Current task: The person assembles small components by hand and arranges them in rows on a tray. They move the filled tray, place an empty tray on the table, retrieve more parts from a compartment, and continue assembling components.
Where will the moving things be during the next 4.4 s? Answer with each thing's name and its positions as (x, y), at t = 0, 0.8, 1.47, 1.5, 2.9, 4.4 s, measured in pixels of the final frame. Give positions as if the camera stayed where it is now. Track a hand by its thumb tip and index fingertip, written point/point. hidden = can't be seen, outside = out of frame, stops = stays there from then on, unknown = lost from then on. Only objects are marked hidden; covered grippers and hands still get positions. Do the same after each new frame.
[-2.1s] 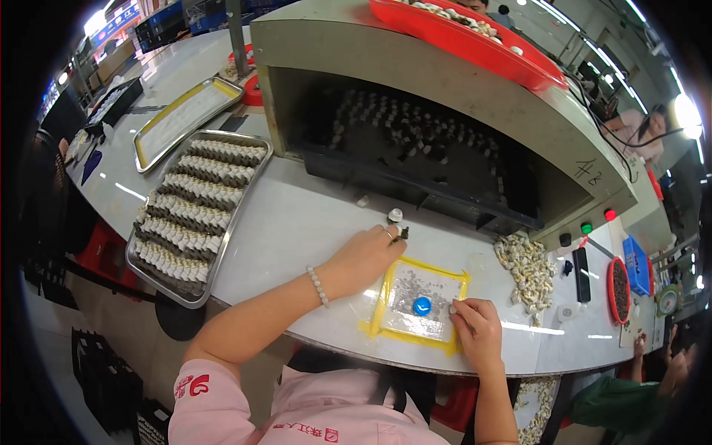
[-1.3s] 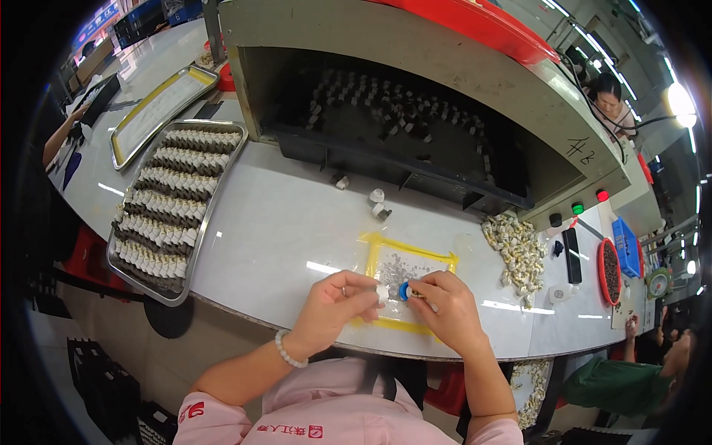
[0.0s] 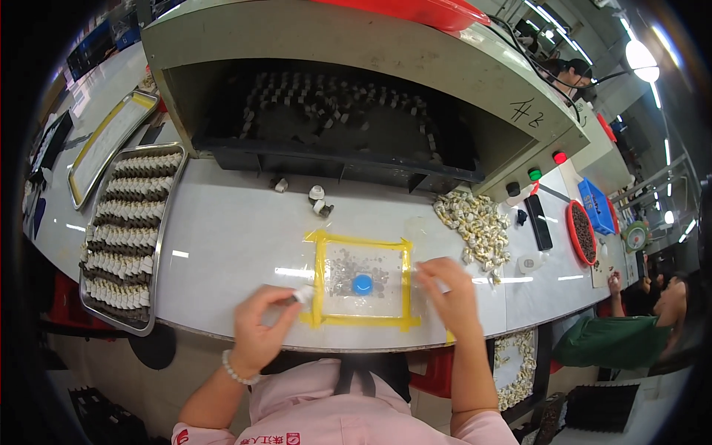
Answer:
white and dark figurine body: (294, 298) (217, 276) stops
white and dark figurine body: (323, 208) (332, 254) (342, 297) (342, 297) (346, 303) (227, 287)
white and gold figurine top: (307, 291) (223, 261) stops
white and gold figurine top: hidden (416, 278) (400, 291) (400, 291) (362, 301) (232, 274)
left hand: (295, 308)/(290, 295) (333, 219)/(327, 204) (338, 299)/(343, 287) (338, 301)/(342, 288) (342, 311)/(348, 293) (247, 287)/(228, 271)
right hand: (421, 282)/(420, 269) (424, 286)/(417, 269) (400, 302)/(400, 283) (401, 301)/(402, 283) (367, 311)/(364, 292) (424, 285)/(425, 275)

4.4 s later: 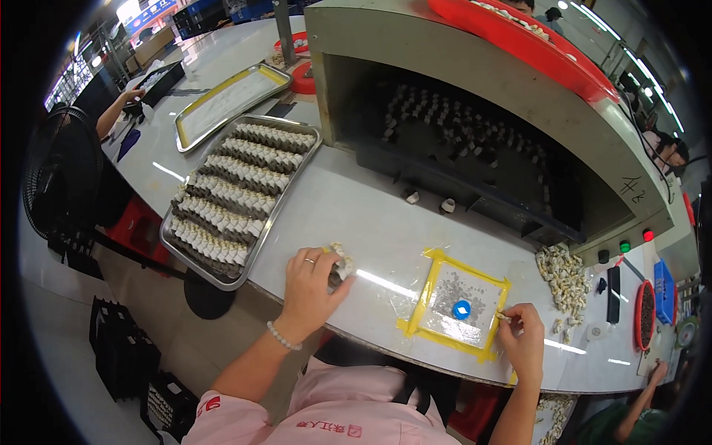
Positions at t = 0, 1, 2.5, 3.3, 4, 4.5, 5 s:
white and dark figurine body: (337, 275) hidden (341, 257) stops
white and dark figurine body: (411, 196) hidden (440, 318) (417, 328) (341, 276) (339, 258) (339, 258)
white and gold figurine top: (345, 265) hidden (350, 246) stops
white and gold figurine top: (504, 317) (485, 327) (461, 319) (427, 326) (352, 266) (350, 248) (350, 248)
white and gold figurine top: hidden hidden hidden hidden (543, 322) (544, 327) (503, 312)
left hand: (349, 281)/(337, 260) (400, 219)/(409, 200) (431, 324)/(439, 309) (412, 335)/(413, 325) (343, 284)/(333, 262) (434, 238)/(421, 211) (449, 216)/(435, 214)
right hand: (505, 324)/(509, 315) (486, 331)/(491, 322) (462, 328)/(462, 310) (486, 329)/(490, 313) (542, 333)/(547, 318) (534, 323)/(538, 313) (503, 322)/(510, 311)

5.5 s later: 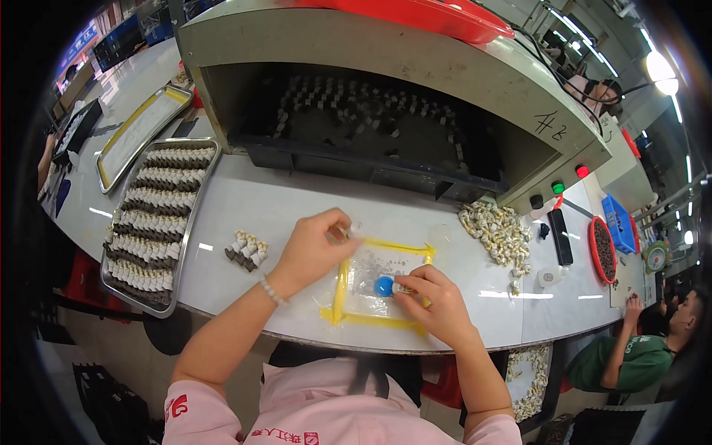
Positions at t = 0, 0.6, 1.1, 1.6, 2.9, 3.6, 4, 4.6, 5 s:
metal tray with plain white liner and yellow tape: (142, 135) (142, 135) (142, 135) (142, 135) (142, 135) (142, 135) (142, 135) (146, 130) (129, 115)
white and dark figurine body: (349, 231) (353, 297) (360, 306) (363, 310) (265, 271) (259, 271) stops
white and gold figurine top: (400, 288) (391, 287) (390, 298) (375, 309) (278, 265) (272, 259) stops
left hand: (353, 241)/(345, 230) (354, 312)/(354, 294) (360, 319)/(361, 301) (362, 322)/(366, 304) (279, 287)/(274, 278) (100, 260)/(95, 258) (112, 184)/(114, 192) (116, 183)/(118, 190) (97, 147)/(101, 149)
right hand: (402, 297)/(401, 281) (396, 296)/(393, 282) (394, 308)/(387, 288) (385, 314)/(372, 298) (420, 315)/(421, 290) (427, 316)/(427, 300) (430, 315)/(431, 299) (432, 311)/(432, 297) (430, 295)/(432, 276)

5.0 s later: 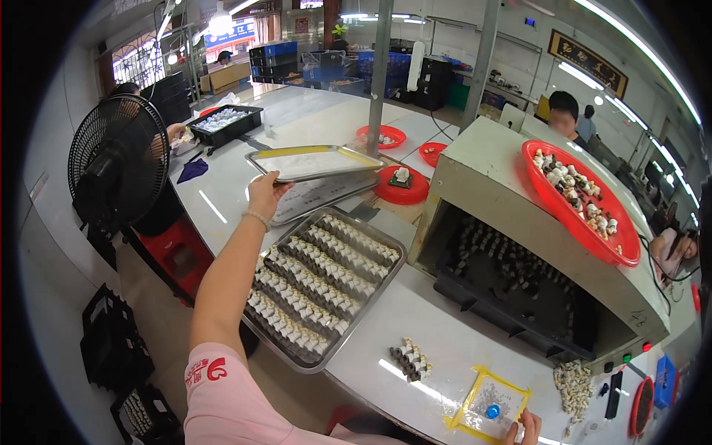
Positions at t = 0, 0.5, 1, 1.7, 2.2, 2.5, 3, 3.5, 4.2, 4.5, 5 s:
metal tray filled with rows of figurines: (322, 285) (322, 285) (322, 285) (280, 318) (184, 288) (196, 253) (210, 218) (212, 212) stops
metal tray with plain white liner and yellow tape: (315, 164) (287, 225) (470, 350) (521, 350) (514, 344) (517, 345) (492, 346) (496, 351) (503, 356) (491, 354) (496, 353)
metal tray with printed paper liner: (317, 196) (317, 196) (317, 196) (317, 196) (317, 196) (317, 196) (317, 196) (317, 196) (328, 181) (335, 202) (344, 218)
left hand: (273, 172)/(276, 176) (164, 294)/(173, 278) (227, 332)/(243, 338) (229, 342)/(236, 341) (165, 314)/(173, 315) (180, 283)/(191, 285) (184, 243)/(191, 247) (217, 228)/(206, 214) (290, 215)/(290, 215) (305, 249)/(305, 246) (352, 283)/(348, 274)
right hand: (516, 423)/(525, 410) (486, 370)/(485, 322) (541, 427)/(537, 416) outside/(570, 440) (573, 435)/(567, 428) (573, 436)/(564, 432) (561, 432)/(555, 426) (562, 435)/(557, 426) stops

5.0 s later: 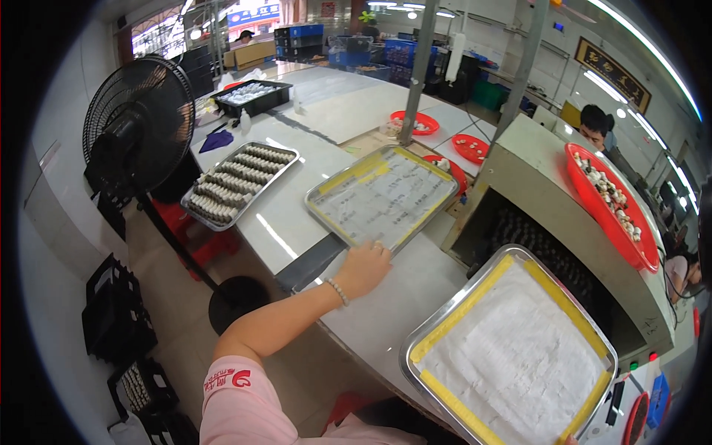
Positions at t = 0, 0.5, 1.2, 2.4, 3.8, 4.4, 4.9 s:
metal tray filled with rows of figurines: (240, 182) (243, 180) (287, 161) (278, 164) stops
metal tray with plain white liner and yellow tape: (514, 349) (503, 349) (492, 355) (394, 330) (385, 304) (364, 307) (360, 309)
left hand: (384, 267)/(380, 256) (222, 217)/(214, 223) (266, 189)/(245, 183) (340, 380)/(358, 366) (366, 367)/(376, 354) (386, 344)/(387, 337) (402, 347)/(405, 341)
right hand: (568, 439)/(562, 430) (569, 427)/(562, 424) (559, 429)/(552, 423) (443, 381)/(436, 369) (495, 434)/(498, 411) (459, 402)/(464, 382) (435, 364)/(433, 345)

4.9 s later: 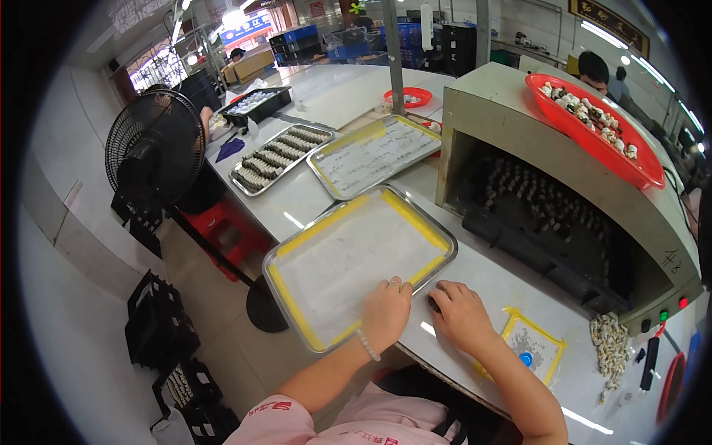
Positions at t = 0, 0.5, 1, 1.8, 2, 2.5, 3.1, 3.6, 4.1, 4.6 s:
white and dark figurine body: (473, 318) (473, 318) (462, 317) (473, 319) (474, 321) (468, 360) (461, 343) (459, 341) (461, 340) (455, 339)
white and gold figurine top: (483, 311) (483, 311) hidden hidden hidden (480, 361) hidden hidden hidden hidden
left hand: (403, 298)/(405, 293) (441, 315)/(453, 291) (435, 322)/(442, 303) (438, 357)/(447, 317) (437, 356)/(442, 323) (443, 343)/(445, 324) (441, 342)/(447, 319) (447, 353)/(452, 322) (449, 352)/(451, 322) (451, 346)/(451, 320)
right hand: (438, 315)/(433, 294) (508, 361)/(516, 338) (454, 339)/(463, 326) (483, 332)/(479, 318) (481, 330)/(475, 316) (474, 370)/(468, 356) (462, 354)/(462, 343) (458, 352)/(466, 340) (464, 347)/(470, 342) (537, 389)/(538, 385)

